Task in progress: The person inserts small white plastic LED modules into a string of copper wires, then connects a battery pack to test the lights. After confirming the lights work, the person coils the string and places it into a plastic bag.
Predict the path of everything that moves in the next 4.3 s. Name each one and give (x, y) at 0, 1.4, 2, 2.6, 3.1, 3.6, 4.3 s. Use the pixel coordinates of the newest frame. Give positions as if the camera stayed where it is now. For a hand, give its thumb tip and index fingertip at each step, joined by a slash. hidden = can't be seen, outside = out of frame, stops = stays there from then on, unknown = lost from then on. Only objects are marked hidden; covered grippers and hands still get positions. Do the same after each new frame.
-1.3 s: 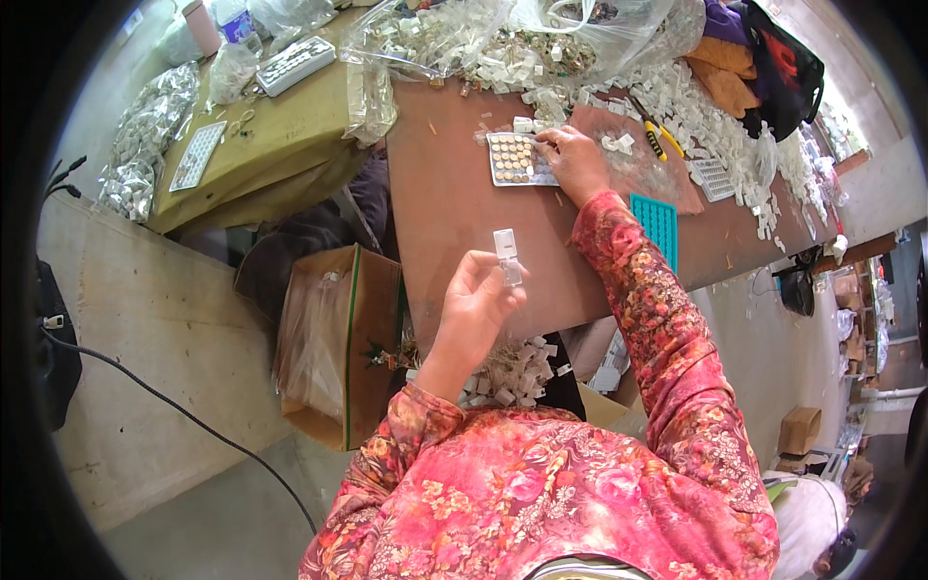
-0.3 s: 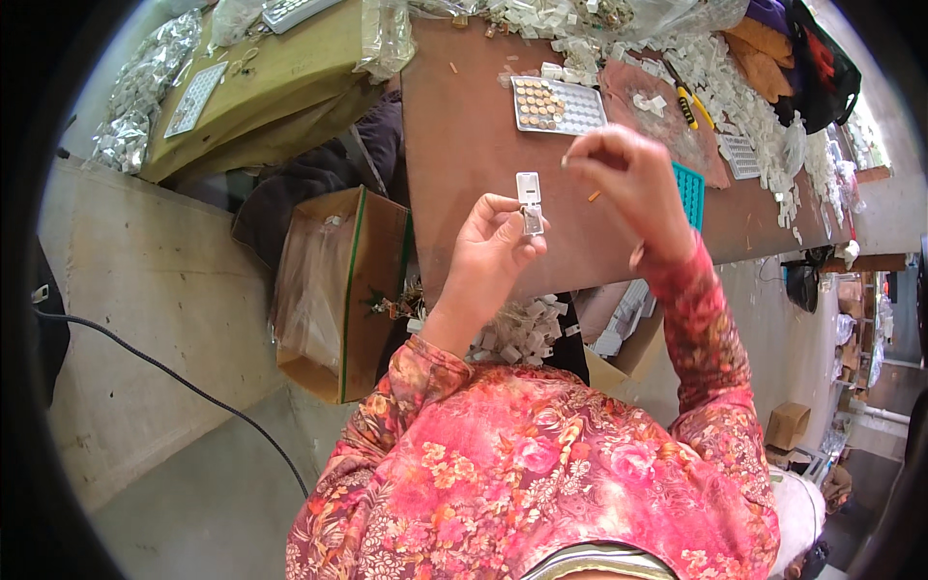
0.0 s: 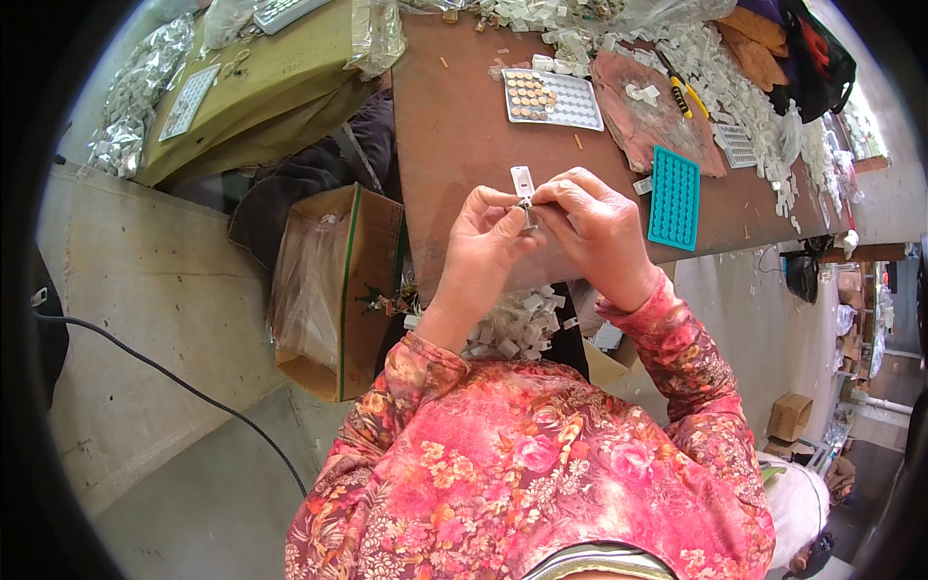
small white plastic battery case: (525, 196) (530, 198) (527, 200) (529, 199) (524, 197) (536, 225) (520, 238)
left hand: (514, 207)/(513, 201) (513, 207)/(517, 202) (507, 208)/(513, 201) (514, 207)/(516, 201) (506, 208)/(511, 201) (513, 214)/(526, 203) (502, 223)/(517, 219)
right hand: (541, 209)/(544, 198) (540, 225)/(534, 212) (558, 94)/(559, 89) (539, 206)/(545, 197) (537, 221)/(530, 203) (540, 211)/(541, 195) (534, 231)/(528, 216)

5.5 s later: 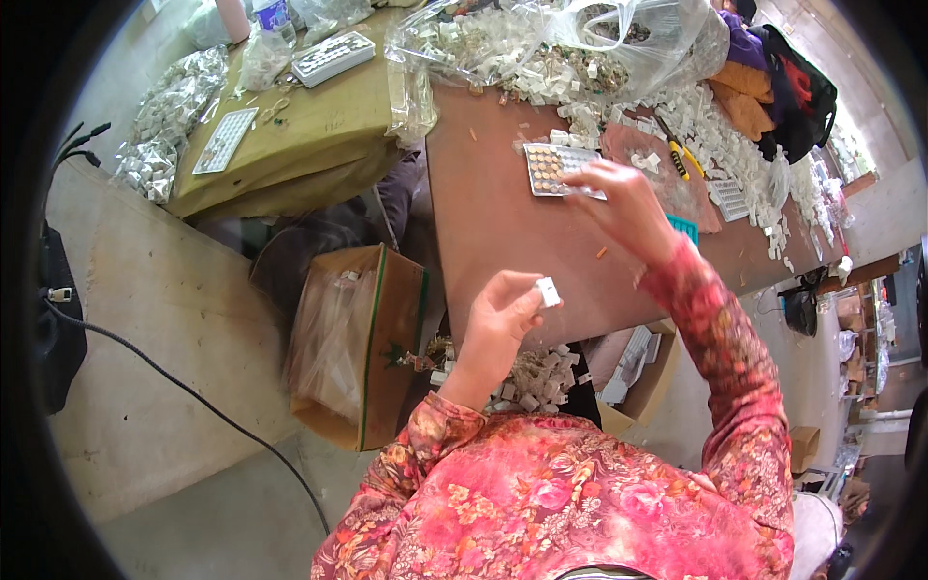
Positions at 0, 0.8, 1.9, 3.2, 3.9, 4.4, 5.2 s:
small white plastic battery case: (548, 293) (565, 311) (546, 288) (549, 295) (515, 289) (576, 359) (529, 335)
left hand: (533, 292)/(536, 281) (549, 313)/(547, 298) (525, 283)/(537, 268) (539, 285)/(549, 276) (496, 287)/(506, 263) (538, 355)/(542, 331) (511, 337)/(505, 312)
right hand: (571, 197)/(567, 182) (540, 123)/(540, 122) (564, 279)/(557, 272) (567, 300)/(562, 292) (667, 303)/(661, 294) (564, 391)/(567, 381) (587, 395)/(586, 385)

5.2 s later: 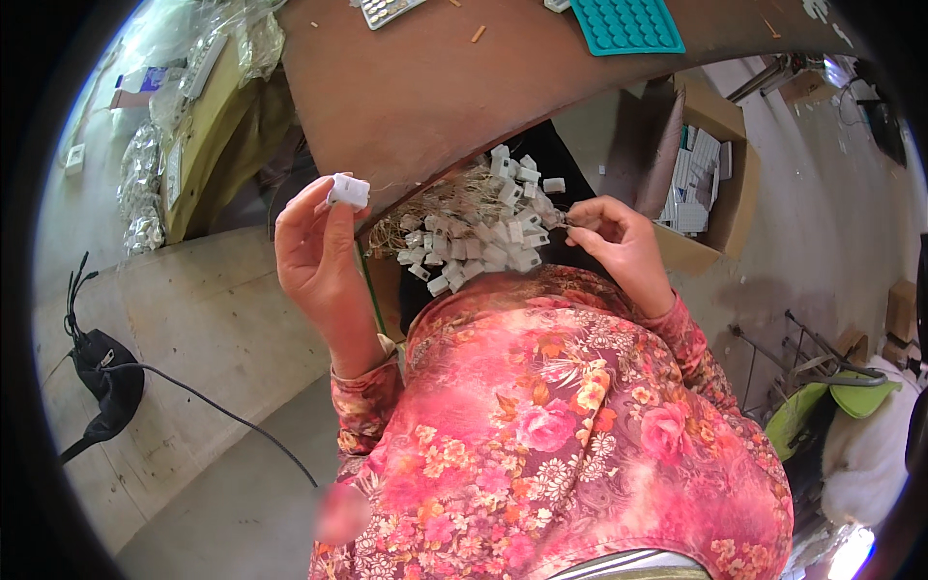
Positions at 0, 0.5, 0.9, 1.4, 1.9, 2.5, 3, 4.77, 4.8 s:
small white plastic battery case: (348, 191) (426, 126) (452, 100) stops
bundle of copper wire lights with white battery cases: (464, 220) (464, 220) (464, 220) (464, 220) (464, 220) (460, 220) (484, 193) (445, 230) (441, 241)
left hand: (335, 202)/(325, 178) (387, 162)/(371, 132) (488, 319)/(475, 302) (436, 307)/(434, 305) (375, 200)/(380, 191) (406, 221)/(416, 208) (493, 167)/(494, 155) (331, 277)/(329, 270) (330, 284)/(331, 279)
right hand: (573, 232)/(571, 218) (537, 307)/(526, 296) (508, 320)/(499, 312) (503, 248)/(494, 232) (497, 246)/(491, 232) (490, 248)/(488, 237) (483, 245)/(481, 238) (512, 279)/(505, 268) (510, 281)/(503, 271)

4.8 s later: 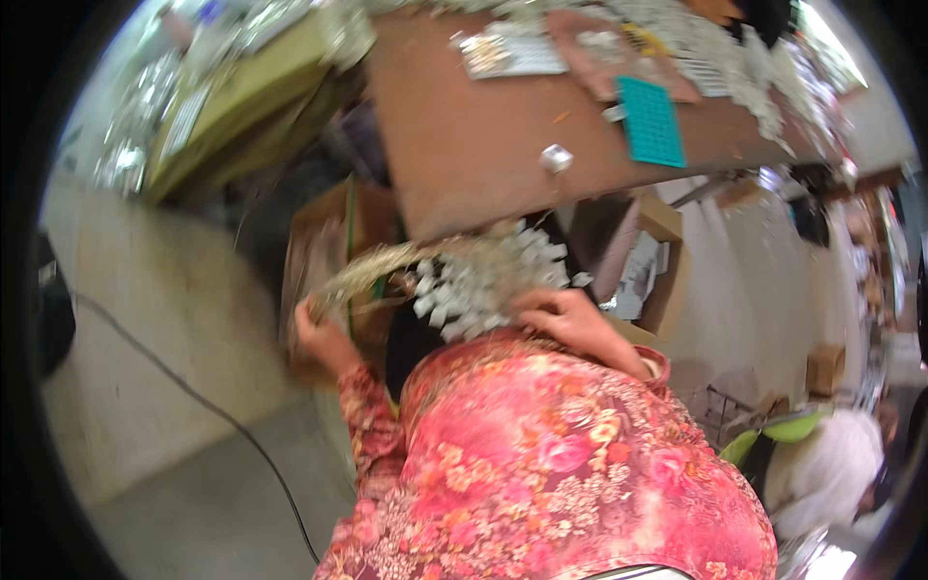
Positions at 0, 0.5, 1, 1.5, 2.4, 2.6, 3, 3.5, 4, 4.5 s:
small white plastic battery case: (555, 158) (555, 158) (596, 202) hidden hidden hidden hidden hidden hidden hidden
bundle of copper wire lights with white battery cases: (471, 270) (473, 275) (468, 289) (479, 284) (557, 463) (570, 487) (608, 466) (710, 169) (597, 67) (499, 94)
left hand: (314, 295)/(313, 292) (301, 322)/(310, 323) (301, 308)/(309, 310) (313, 269)/(305, 274) (590, 242)/(625, 213) (640, 206)/(692, 174) unknown
right hand: (528, 316)/(517, 308) (577, 218)/(566, 225) (593, 226)/(576, 231) (600, 222)/(583, 228) (518, 351)/(477, 260) (553, 348)/(510, 236) (736, 313)/(759, 300) unknown

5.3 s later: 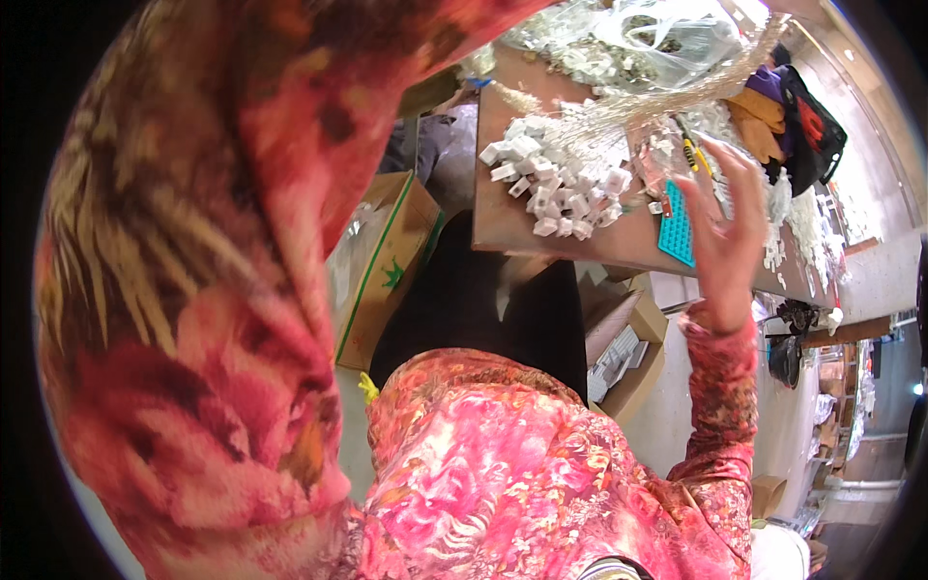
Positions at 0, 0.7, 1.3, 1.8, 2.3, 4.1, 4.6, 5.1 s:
bundle of copper wire lights with white battery cases: (573, 152) (588, 152) (601, 156) (571, 156) (642, 156) (596, 150) (582, 149) (567, 148)
right hand: (683, 181)/(705, 146) (682, 180)/(685, 153) (652, 191)/(648, 174) (611, 263)/(609, 252) (671, 214)/(669, 183) (697, 169)/(692, 149) (618, 226)/(613, 213) (550, 218)/(531, 189)

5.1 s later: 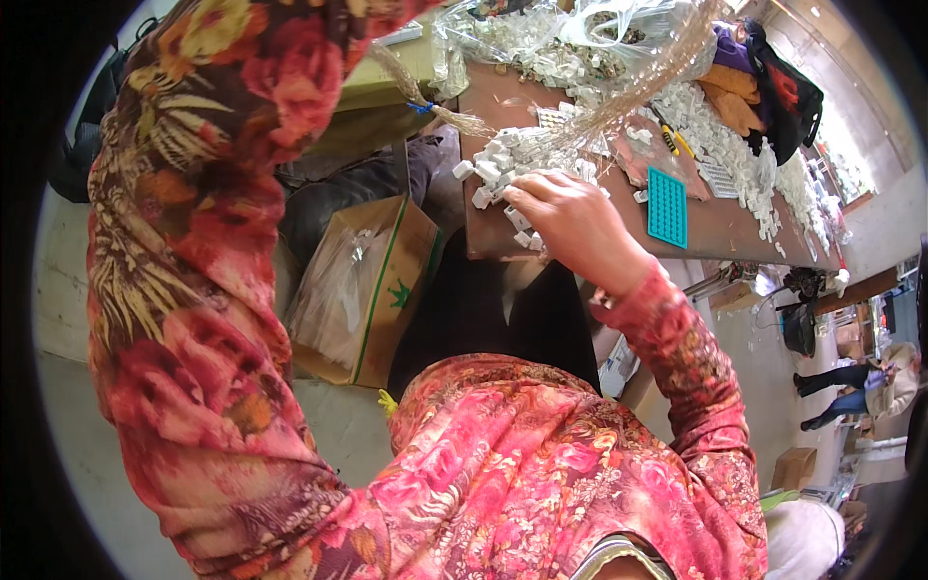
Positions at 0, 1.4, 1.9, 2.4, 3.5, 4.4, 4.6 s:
bundle of copper wire lights with white battery cases: (536, 152) (552, 154) (544, 157) (551, 147) (578, 162) (622, 155) (612, 167)
right hand: (535, 220)/(513, 196) (576, 208)/(578, 205) (570, 212)/(587, 210) (514, 209)/(514, 208) (736, 157)/(733, 136) (711, 148)/(699, 122) (710, 150)/(701, 125)

